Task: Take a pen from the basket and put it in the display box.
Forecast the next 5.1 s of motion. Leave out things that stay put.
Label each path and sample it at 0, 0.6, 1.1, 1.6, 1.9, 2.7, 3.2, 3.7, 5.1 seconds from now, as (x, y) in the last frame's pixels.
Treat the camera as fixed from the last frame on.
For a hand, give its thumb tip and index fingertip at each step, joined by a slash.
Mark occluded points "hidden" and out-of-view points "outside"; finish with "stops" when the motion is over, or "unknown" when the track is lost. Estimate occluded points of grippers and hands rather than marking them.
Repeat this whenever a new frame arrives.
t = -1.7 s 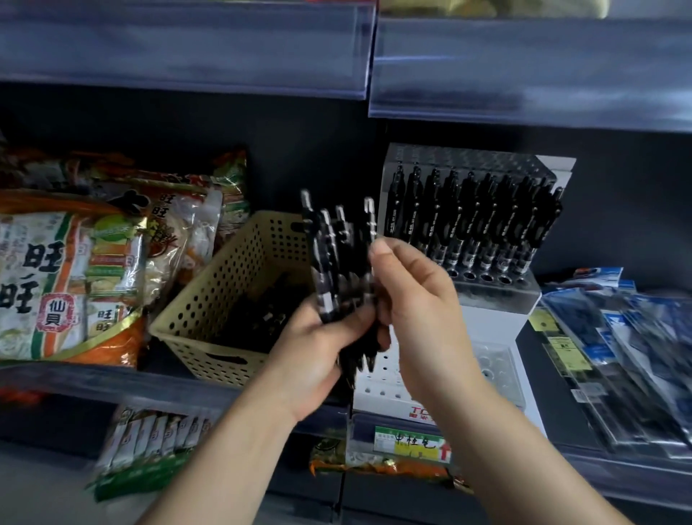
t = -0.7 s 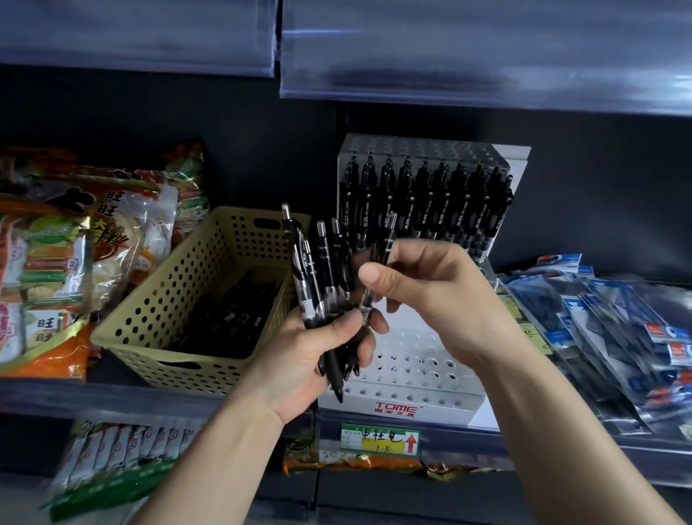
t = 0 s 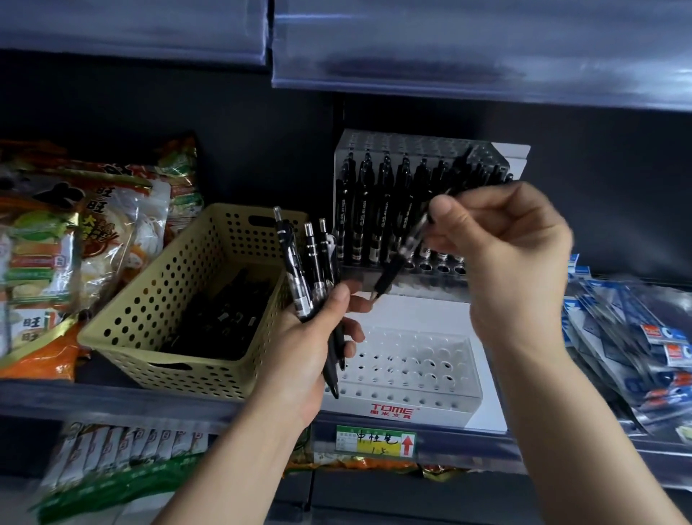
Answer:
bunch of black pens: (315, 298) (320, 299) (321, 299) (335, 294) (333, 302) (338, 303) (335, 299) (344, 304) (359, 297)
black click pen: (422, 224) (452, 192) (424, 219) hidden hidden hidden hidden hidden hidden
black click pen: hidden hidden hidden (360, 275) (381, 269) (485, 193) (446, 221) hidden hidden
black click pen: hidden hidden hidden hidden hidden (354, 298) (350, 292) (379, 278) (468, 226)
left hand: (347, 291)/(362, 291) (345, 288)/(363, 294) (342, 287)/(362, 290) (365, 296)/(377, 294) (365, 296)/(377, 303) (360, 293)/(382, 297) (361, 290)/(374, 280) (390, 295)/(402, 298) (384, 300)/(399, 291)
right hand: (431, 202)/(456, 203) (462, 170)/(484, 184) (411, 208)/(425, 222) (390, 214)/(406, 248) (374, 248)/(390, 264) (497, 180)/(502, 193) (441, 218)/(447, 234) (391, 242)/(398, 264) (467, 216)/(467, 226)

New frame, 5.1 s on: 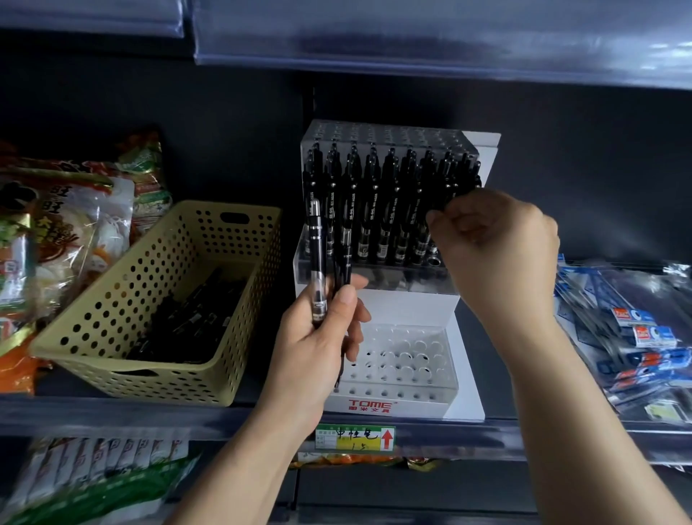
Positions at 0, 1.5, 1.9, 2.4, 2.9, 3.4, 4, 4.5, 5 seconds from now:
black click pen: hidden (377, 294) (467, 200) (468, 196) (449, 215) hidden hidden hidden hidden
black click pen: hidden hidden (321, 287) (333, 285) (340, 295) (360, 259) (508, 185) (473, 206) (467, 217)
left hand: (353, 295)/(369, 285) (365, 286)/(395, 299) (358, 292)/(365, 305) (344, 284)/(364, 269) (337, 274)/(368, 276) (370, 284)/(370, 271) (309, 300)/(307, 288) (247, 305)/(242, 299) (243, 301)/(240, 297)
right hand: (436, 206)/(437, 216) (387, 287)/(399, 279) (476, 169)/(491, 182) (476, 174)/(484, 186) (441, 209)/(456, 222) (351, 251)/(363, 258) (523, 163)/(519, 179) (478, 198)/(481, 211) (458, 211)/(490, 223)

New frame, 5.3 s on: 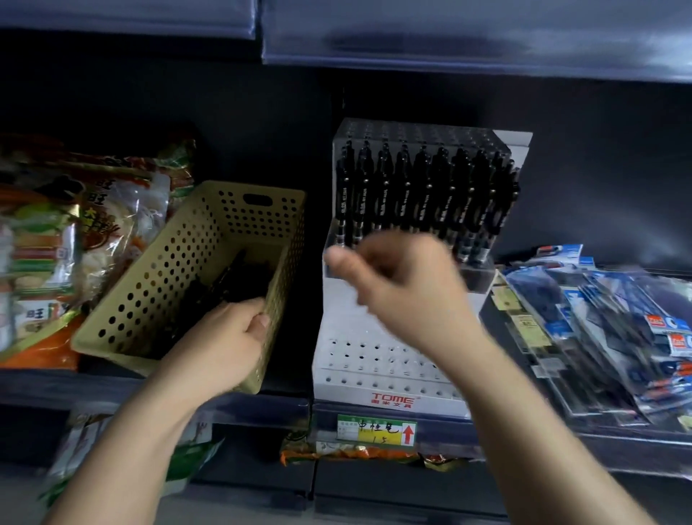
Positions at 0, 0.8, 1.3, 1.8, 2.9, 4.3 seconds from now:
beige perforated plastic basket: (203, 286) (180, 283) (181, 282) (197, 280) (196, 291) (196, 291)
bunch of black pens: hidden (233, 285) (218, 274) (177, 235) (199, 222) (331, 291)
left hand: (265, 312)/(273, 303) (260, 305)/(196, 253) (248, 289)/(241, 282) (219, 241)/(209, 229) (278, 214)/(261, 198) (281, 263)/(246, 197)
right hand: (325, 247)/(347, 283) (252, 281)/(274, 298) (253, 280)/(274, 298) (253, 287)/(268, 279) (327, 240)/(274, 250) (302, 346)/(294, 332)

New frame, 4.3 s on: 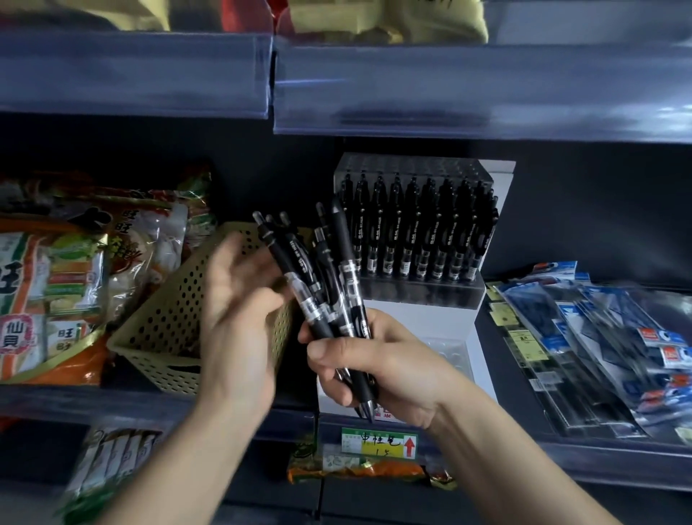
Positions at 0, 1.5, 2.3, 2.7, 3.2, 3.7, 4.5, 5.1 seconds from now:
bunch of black pens: (330, 308) (302, 332) (320, 337) (302, 333) (265, 323) (263, 326) (283, 339) (292, 339)
black click pen: hidden (366, 296) (359, 322) (358, 305) (347, 287) (333, 310) (326, 313) (326, 313)
black click pen: hidden hidden hidden hidden hidden (280, 308) (311, 318) (345, 283)
left hand: (287, 285)/(256, 228) (340, 298)/(351, 289) (369, 348)/(372, 329) (354, 322)/(355, 310) (298, 297)/(298, 295) (296, 303)/(301, 307) (324, 320)/(328, 314) (329, 321)/(332, 317)
right hand: (305, 358)/(298, 345) (365, 298)/(382, 300) (353, 306)/(370, 296) (380, 286)/(386, 285) (350, 277)/(362, 283) (332, 297)/(344, 306) (330, 276)/(329, 297) (364, 255)/(376, 262)

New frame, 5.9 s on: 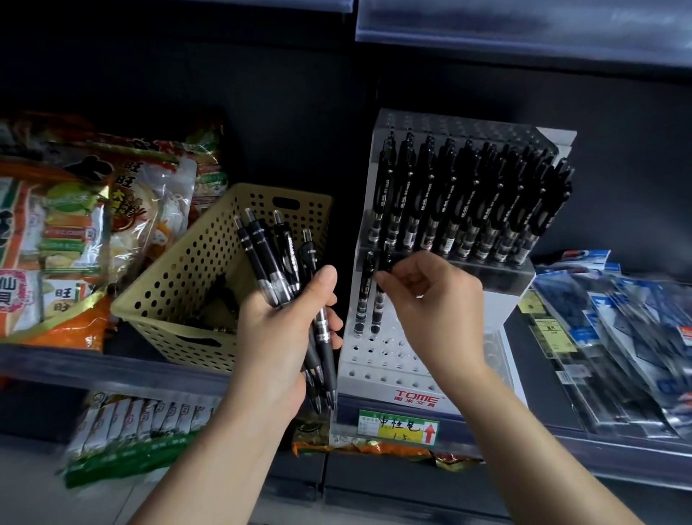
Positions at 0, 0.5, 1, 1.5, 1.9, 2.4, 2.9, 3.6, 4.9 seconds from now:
bunch of black pens: (292, 306) (298, 307) (319, 313) (319, 309) (319, 308) (315, 309) (307, 304) (310, 320) (320, 311)
black click pen: (321, 319) (325, 322) (357, 333) (378, 297) (423, 252) (399, 290) (397, 296) hidden (401, 298)
black click pen: hidden hidden hidden hidden hidden (353, 335) (355, 329) (385, 317) (416, 298)
left hand: (335, 273)/(327, 288) (341, 274)/(322, 282) (371, 290)/(368, 291) (365, 277)/(365, 279) (359, 286)/(349, 291) (356, 279)/(350, 281) (348, 271)/(338, 279) (340, 263)/(345, 277) (346, 269)/(339, 286)
right hand: (377, 269)/(389, 279) (374, 280)/(388, 292) (390, 249)/(389, 283) (392, 257)/(397, 266) (431, 226)/(442, 242) (397, 266)/(410, 278) (394, 278)/(411, 292) (380, 321)/(364, 281) (413, 281)/(430, 295)

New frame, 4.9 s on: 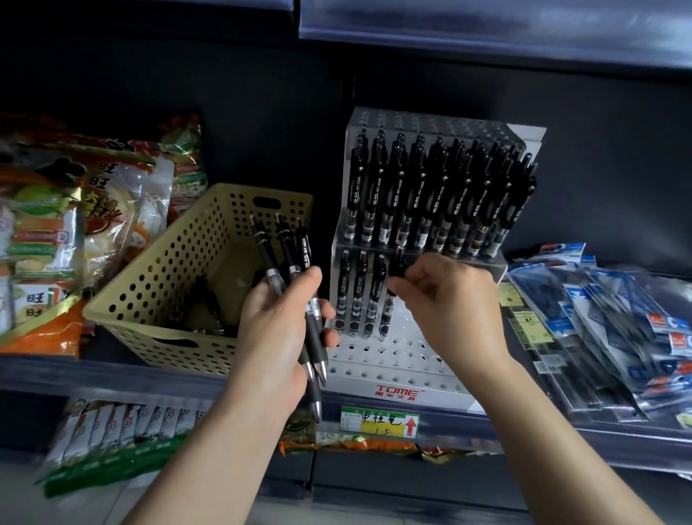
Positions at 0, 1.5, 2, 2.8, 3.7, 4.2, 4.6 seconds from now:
bunch of black pens: (295, 308) (324, 302) (316, 305) (322, 306) (339, 293) (321, 297) (336, 297)
black click pen: hidden (416, 260) (426, 267) (409, 298) stops
black click pen: hidden hidden hidden hidden (450, 254) (432, 289) (426, 301)
left hand: (321, 266)/(314, 283) (346, 270)/(352, 273) (331, 262)/(342, 270) (337, 273)/(356, 266) (367, 275)/(380, 265) (339, 271)/(354, 249) (364, 269)/(372, 251)
right hand: (389, 276)/(406, 290) (421, 240)/(440, 244) (429, 247)/(443, 259) (401, 284)/(422, 300) (457, 231)/(475, 242) (431, 272)/(446, 284) (419, 291)/(441, 307)

